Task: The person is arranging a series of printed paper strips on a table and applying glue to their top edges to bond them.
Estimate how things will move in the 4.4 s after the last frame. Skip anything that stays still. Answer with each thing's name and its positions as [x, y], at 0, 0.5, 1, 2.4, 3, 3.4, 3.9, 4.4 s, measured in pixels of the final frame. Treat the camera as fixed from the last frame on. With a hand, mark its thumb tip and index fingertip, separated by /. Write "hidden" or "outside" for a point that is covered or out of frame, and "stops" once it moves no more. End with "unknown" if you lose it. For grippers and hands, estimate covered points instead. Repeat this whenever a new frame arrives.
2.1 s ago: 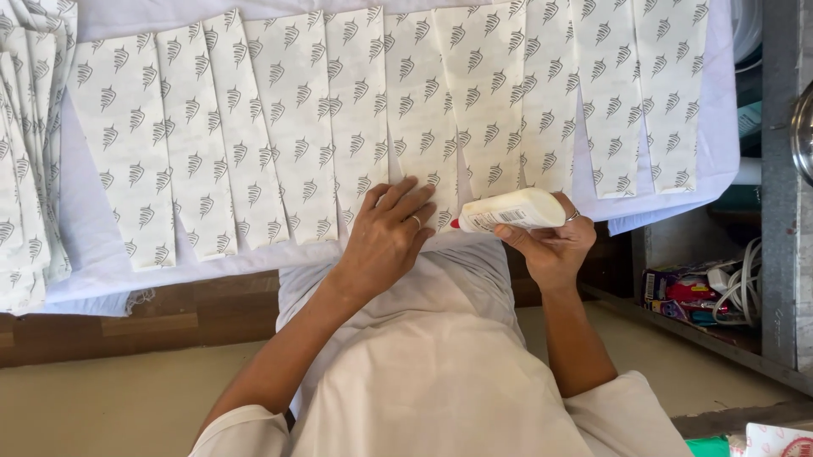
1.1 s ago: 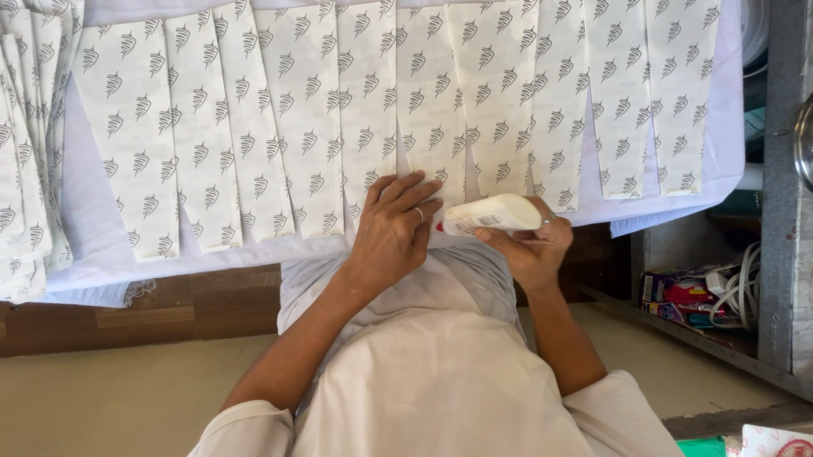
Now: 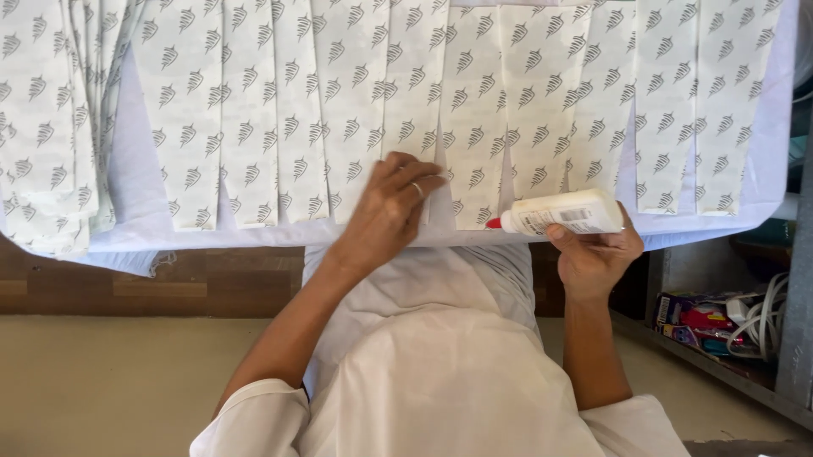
white glue bottle with red tip: [563, 216] [482, 211] [472, 211] [423, 200] [410, 203] [400, 207] [411, 203] [438, 194]
left hand: [423, 187]/[442, 185] [410, 231]/[414, 199] [409, 237]/[415, 198] [345, 223]/[342, 207] [353, 236]/[341, 205] [345, 223]/[344, 203] [325, 215]/[341, 206] [300, 207]/[324, 200]
right hand: [554, 224]/[578, 207] [473, 231]/[493, 205] [467, 230]/[486, 208] [418, 217]/[435, 195] [403, 221]/[417, 196] [394, 223]/[410, 199] [408, 220]/[421, 197] [436, 213]/[448, 187]

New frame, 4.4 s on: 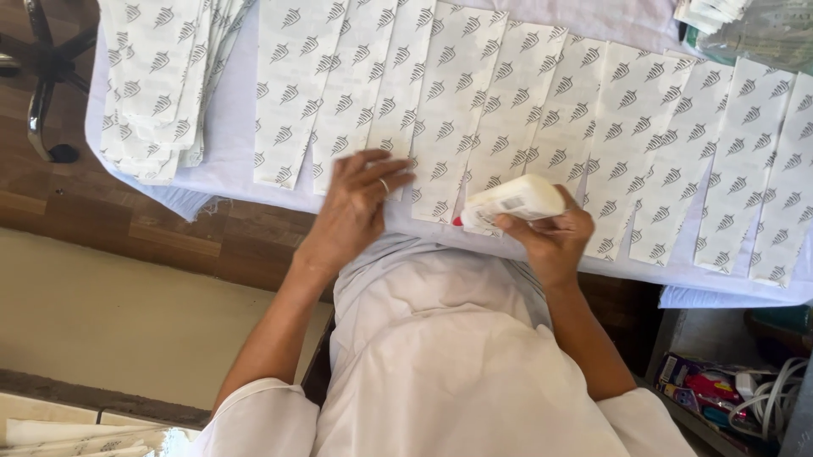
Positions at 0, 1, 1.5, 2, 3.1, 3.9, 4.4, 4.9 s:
white glue bottle with red tip: [513, 203] [398, 177] [392, 181] [419, 189] [440, 171] [342, 164] [352, 167] [380, 167]
left hand: [389, 185]/[412, 184] [372, 218]/[372, 188] [372, 218]/[371, 191] [374, 200]/[377, 188] [308, 170]/[328, 172] [320, 207]/[316, 184] [319, 207]/[318, 181] [324, 193]/[322, 175]
right hand: [508, 221]/[526, 198] [393, 196]/[407, 172] [388, 199]/[401, 175] [412, 203]/[428, 180] [435, 193]/[450, 166] [334, 185]/[348, 158] [344, 185]/[358, 160] [374, 186]/[388, 161]

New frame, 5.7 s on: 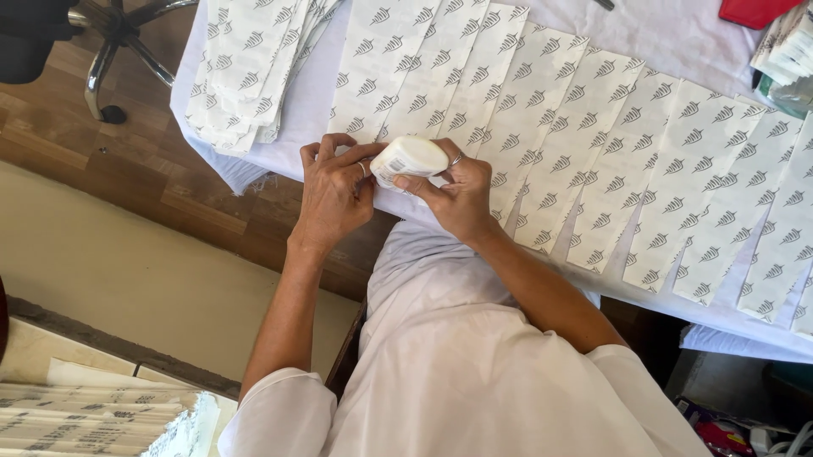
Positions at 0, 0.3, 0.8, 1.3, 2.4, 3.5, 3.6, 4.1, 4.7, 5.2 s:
white glue bottle with red tip: [409, 160] [459, 162] [386, 129] [347, 133] [362, 142] [439, 118] [487, 97] outside outside outside
left hand: [373, 178]/[385, 172] [364, 174]/[387, 168] [328, 158]/[329, 148] [324, 181]/[324, 155] [329, 169]/[327, 146] [318, 164]/[331, 144] [317, 163]/[332, 144] [451, 128]/[465, 110] [727, 231]/[747, 225] outside
right hand: [396, 178]/[414, 156] [446, 181]/[465, 156] [369, 150]/[386, 124] [333, 152]/[347, 126] [345, 159]/[362, 138] [430, 133]/[448, 111] [479, 100]/[499, 80] outside outside outside

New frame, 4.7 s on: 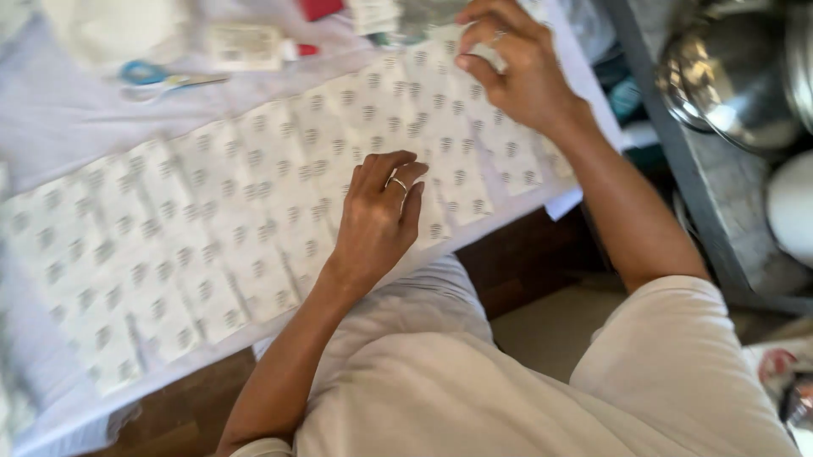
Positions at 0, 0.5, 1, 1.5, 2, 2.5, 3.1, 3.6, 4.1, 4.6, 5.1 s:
left hand: [414, 180]/[420, 168] [585, 180]/[598, 163] [588, 190]/[594, 176] [584, 195]/[581, 191] [579, 187]/[575, 182] [567, 186]/[574, 180] [572, 184]/[573, 171] [569, 186]/[578, 175] [567, 195]/[581, 183] [531, 207]/[536, 191] [533, 212]/[528, 209]
right hand: [457, 49]/[465, 53] [613, 165]/[612, 148] [613, 180]/[616, 168] [610, 177]/[611, 176] [601, 175]/[613, 173] [596, 171]/[610, 164] [599, 169]/[610, 163] [612, 160]/[613, 160] [614, 158]/[611, 156] [556, 198]/[555, 185] [558, 198]/[558, 195]

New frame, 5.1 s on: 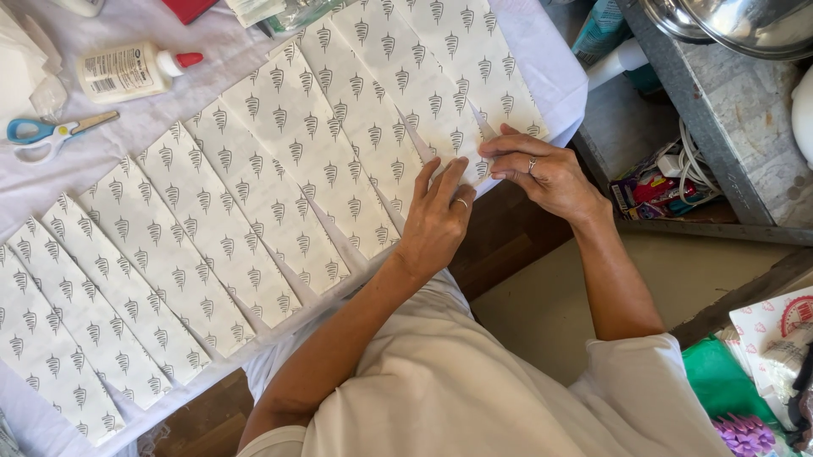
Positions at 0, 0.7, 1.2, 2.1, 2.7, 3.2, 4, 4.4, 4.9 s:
left hand: [471, 192]/[466, 190] [462, 178]/[459, 172] [471, 171]/[461, 163] [425, 214]/[420, 196] [419, 228]/[415, 230] [414, 217]/[410, 217] [420, 211]/[409, 200] [380, 250]/[375, 239] [369, 263]/[367, 265]
right hand: [490, 173]/[489, 170] [475, 170]/[485, 157] [480, 159]/[485, 161] [450, 194]/[439, 188] [443, 212]/[443, 209] [432, 204]/[440, 203] [427, 202]/[425, 198] [410, 223]/[396, 218] [398, 244]/[396, 245]

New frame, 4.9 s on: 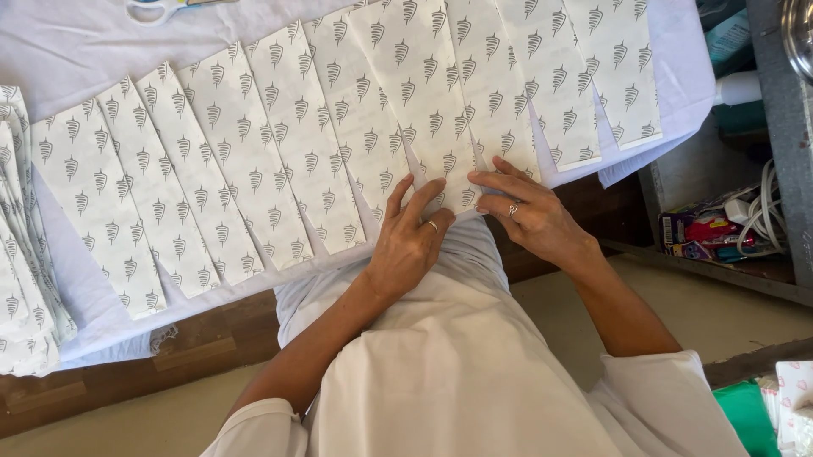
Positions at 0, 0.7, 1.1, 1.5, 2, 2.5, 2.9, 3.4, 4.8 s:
left hand: [447, 215]/[444, 217] [444, 205]/[440, 200] [442, 198]/[441, 193] [443, 203]/[440, 194] [418, 230]/[414, 214] [391, 239]/[387, 240] [386, 226]/[378, 233] [385, 229]/[378, 223] [332, 260]/[323, 248]
right hand: [483, 203]/[482, 204] [456, 193]/[467, 183] [471, 188]/[471, 184] [467, 188]/[467, 184] [467, 196]/[447, 191] [417, 228]/[415, 226] [408, 220]/[416, 222] [404, 216]/[405, 207] [358, 247]/[348, 240]

